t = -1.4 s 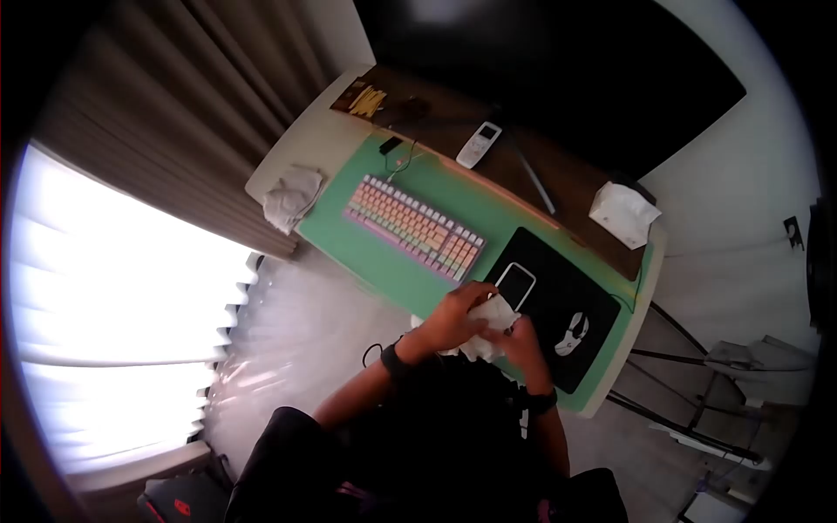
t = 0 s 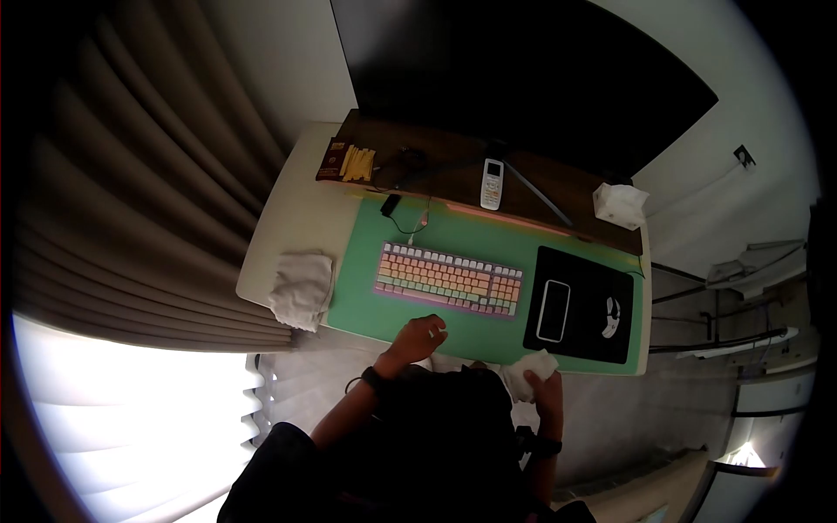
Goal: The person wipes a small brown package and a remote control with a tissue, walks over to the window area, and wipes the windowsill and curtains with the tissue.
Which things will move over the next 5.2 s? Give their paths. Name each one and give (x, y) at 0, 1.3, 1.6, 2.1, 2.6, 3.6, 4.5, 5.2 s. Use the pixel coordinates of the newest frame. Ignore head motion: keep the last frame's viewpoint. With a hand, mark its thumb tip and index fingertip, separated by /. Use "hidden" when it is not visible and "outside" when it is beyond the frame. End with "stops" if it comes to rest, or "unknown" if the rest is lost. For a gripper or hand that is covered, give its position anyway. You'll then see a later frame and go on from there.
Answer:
white tissue: (530, 371) (508, 359) (504, 346) (486, 327) (492, 333) (494, 340) (481, 339) (483, 340)
left hand: (445, 335)/(442, 327) (402, 360)/(391, 332) (405, 359)/(394, 335) (367, 335)/(358, 326) (338, 329)/(335, 325) (406, 342)/(410, 327) (361, 327)/(341, 318) (350, 327)/(331, 322)
right hand: (529, 370)/(528, 363) (512, 353)/(511, 340) (506, 339)/(508, 327) (486, 321)/(485, 313) (493, 328)/(492, 316) (493, 334)/(491, 324) (480, 338)/(481, 330) (481, 340)/(484, 331)

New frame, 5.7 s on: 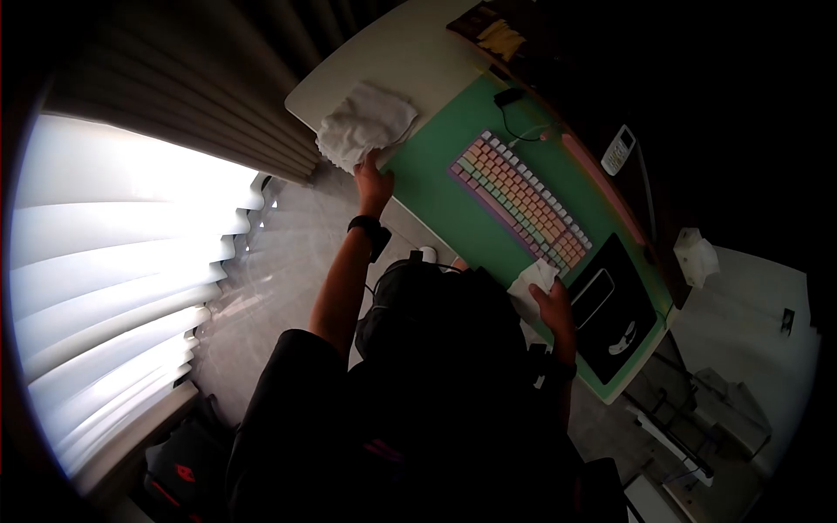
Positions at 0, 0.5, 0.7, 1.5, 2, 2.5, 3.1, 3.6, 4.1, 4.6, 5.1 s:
white tissue: (531, 285) (535, 281) (536, 287) (560, 280) (555, 286) (555, 282) (550, 281) (550, 279) (549, 279) (565, 262) (576, 211)
small brown package: (471, 22) (471, 22) (471, 22) (472, 18) (477, 17) (476, 15) (486, 17) (497, 15) (500, 21) (503, 57) (583, 147)
left hand: (387, 172)/(378, 151) (418, 173)/(418, 155) (441, 93)/(434, 86) (467, 29)/(449, 23) (475, 30)/(456, 21) (477, 23)/(463, 15) (482, 22)/(484, 14) (485, 22)/(486, 13) (489, 27)/(492, 17) (496, 72)/(501, 56) (572, 202)/(582, 156)
right hand: (532, 284)/(534, 277) (536, 287)/(542, 279) (536, 295)/(542, 284) (563, 287)/(567, 296) (555, 292)/(560, 300) (556, 288)/(558, 283) (550, 289)/(552, 283) (551, 287)/(552, 281) (550, 287)/(552, 281) (567, 269)/(572, 255) (584, 233)/(591, 207)

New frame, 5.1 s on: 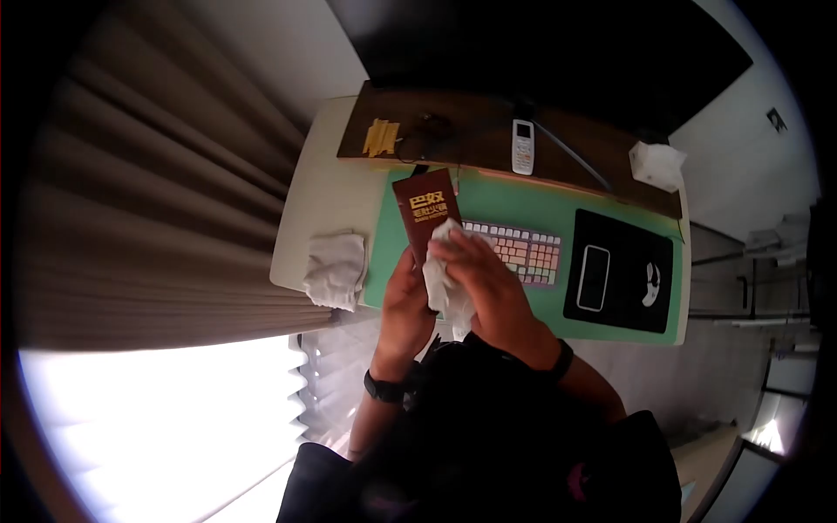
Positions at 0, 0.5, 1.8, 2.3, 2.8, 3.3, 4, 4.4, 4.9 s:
white tissue: (446, 277) (538, 257) (521, 342) (504, 369) (516, 345) (474, 407) (483, 383) (488, 403) (493, 403)
small brown package: (430, 222) (445, 279) (464, 339) (445, 366) (453, 391) (423, 369) (458, 387) (452, 377) (450, 377)
left hand: (438, 274)/(433, 230) (442, 305)/(443, 277) (468, 366)/(444, 344) (464, 387)/(430, 367) (441, 402)/(449, 369) (423, 401)/(440, 373) (432, 395)/(457, 372) (420, 406)/(460, 371) (409, 412)/(456, 368)
right hand: (467, 284)/(451, 268) (552, 253)/(547, 230) (509, 349)/(498, 335) (493, 381)/(480, 366) (520, 361)/(500, 331) (488, 406)/(469, 412) (491, 388)/(482, 383) (498, 401)/(487, 406) (504, 403)/(494, 406)

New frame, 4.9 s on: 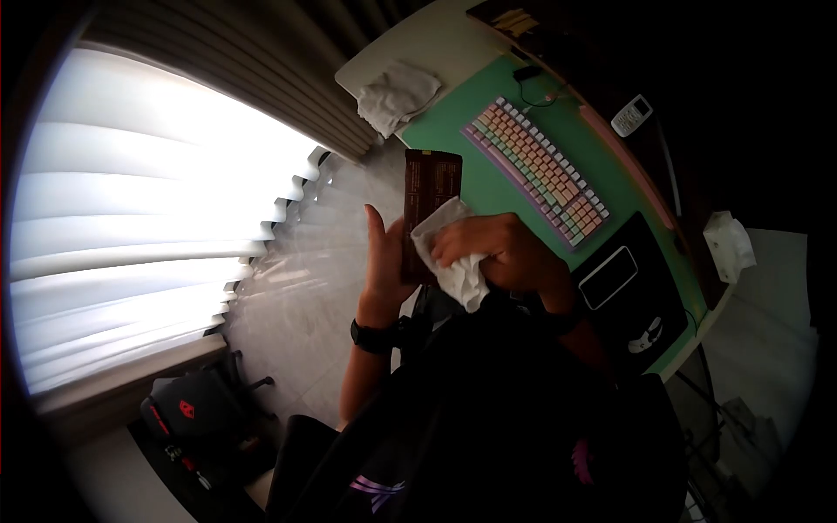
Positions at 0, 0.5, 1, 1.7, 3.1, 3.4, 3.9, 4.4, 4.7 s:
white tissue: (450, 251) (451, 245) (442, 260) (425, 243) (453, 195) (420, 233) (421, 223) (446, 260) (471, 240)
small brown package: (429, 203) (431, 210) (437, 206) (426, 298) (432, 249) (421, 244) (422, 230) (423, 216) (420, 209)
left hand: (365, 203)/(441, 203) (373, 203)/(446, 208) (375, 208)/(446, 214) (372, 227)/(445, 225) (413, 226)/(433, 214) (395, 220)/(426, 210) (409, 226)/(434, 209) (383, 191)/(416, 180) (402, 193)/(425, 189)
right hand: (460, 263)/(448, 254) (458, 253)/(445, 242) (457, 269)/(439, 264) (453, 254)/(414, 248) (476, 207)/(454, 173) (453, 238)/(418, 226) (430, 248)/(403, 219) (449, 285)/(442, 262) (476, 239)/(477, 219)

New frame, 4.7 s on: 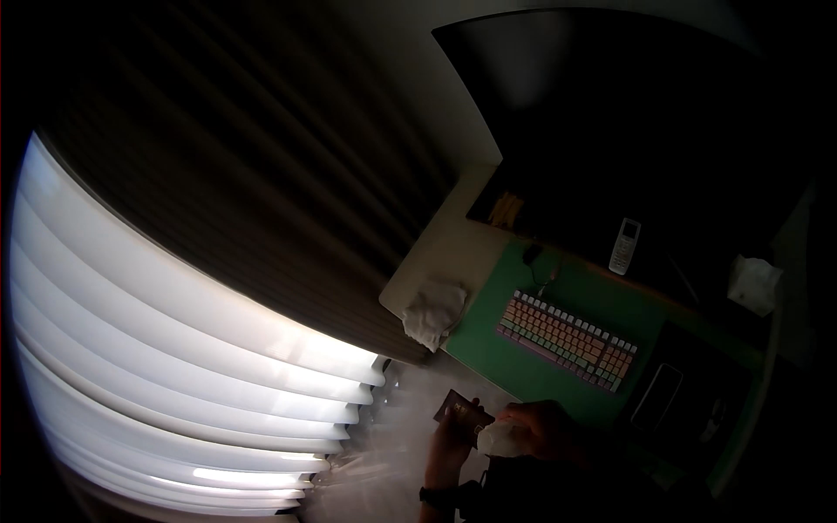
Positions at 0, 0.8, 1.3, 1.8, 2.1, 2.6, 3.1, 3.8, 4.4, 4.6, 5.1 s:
white tissue: (498, 438) (508, 425) (517, 418) (539, 419) (563, 406) (565, 388) (560, 361) (527, 405) (479, 458) (488, 475) (464, 384)
small brown package: (464, 417) (463, 394) (474, 364) (476, 229) (478, 200) (484, 205) stops
white remote control: (625, 246) (625, 246) (625, 246) (625, 246) (625, 246) (625, 246) (625, 246) (624, 243) (453, 417) (451, 441) (440, 455)
left hand: (447, 409)/(467, 400) (491, 414)/(493, 413) (471, 388)/(474, 384) (462, 238)/(463, 231) (466, 210)/(464, 202) (491, 264)/(491, 252) (566, 418)/(572, 422) (466, 463)/(477, 454) (428, 422)/(464, 408) (415, 438)/(463, 429) (403, 455)/(449, 442)
right hand: (500, 438)/(503, 420) (506, 421)/(519, 418) (514, 413)/(523, 410) (540, 410)/(545, 410) (565, 405)/(565, 393) (565, 384)/(568, 380) (571, 353)/(565, 348) (606, 257)/(617, 271) (458, 471)/(473, 415) (456, 511)/(467, 444) (456, 400)/(466, 353)

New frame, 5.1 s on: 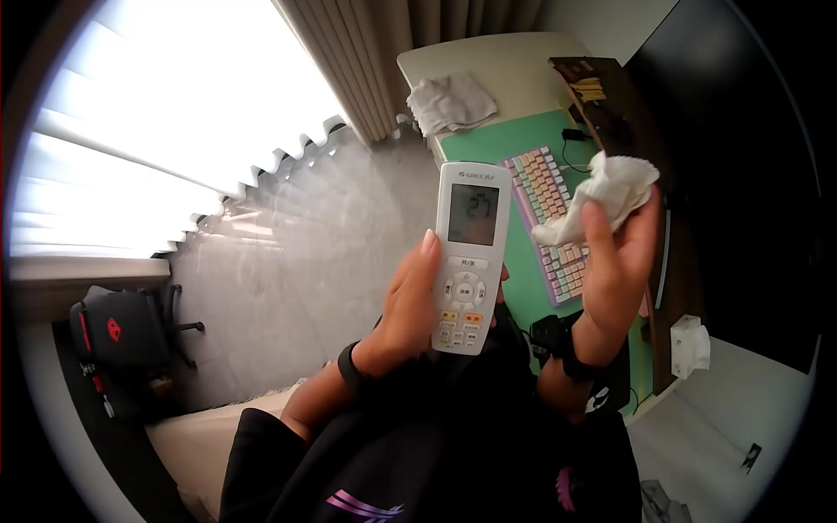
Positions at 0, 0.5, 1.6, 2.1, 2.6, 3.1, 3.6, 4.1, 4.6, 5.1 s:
white tissue: (602, 194) (470, 280) (559, 219) (558, 225) (536, 228) (527, 279) (480, 296) (475, 312) stops
white remote control: (468, 258) (451, 260) (469, 258) (479, 262) (483, 272) (466, 247) (454, 245) (458, 261) stops
left hand: (425, 230)/(489, 246) (395, 228)/(464, 227) (500, 290)/(492, 245) (479, 254)/(520, 239) (468, 233)/(517, 265) (447, 214)/(496, 213) (440, 223)/(474, 226) (473, 255)/(477, 263) (466, 265)/(468, 257) (466, 266)/(467, 270)
right hand: (588, 205)/(621, 167) (491, 277)/(477, 255) (548, 222)/(560, 206) (541, 234)/(550, 215) (537, 243)/(546, 219) (541, 289)/(536, 249) (472, 319)/(483, 269) (473, 326)/(480, 288) (471, 321)/(478, 300) (472, 321)/(472, 293)

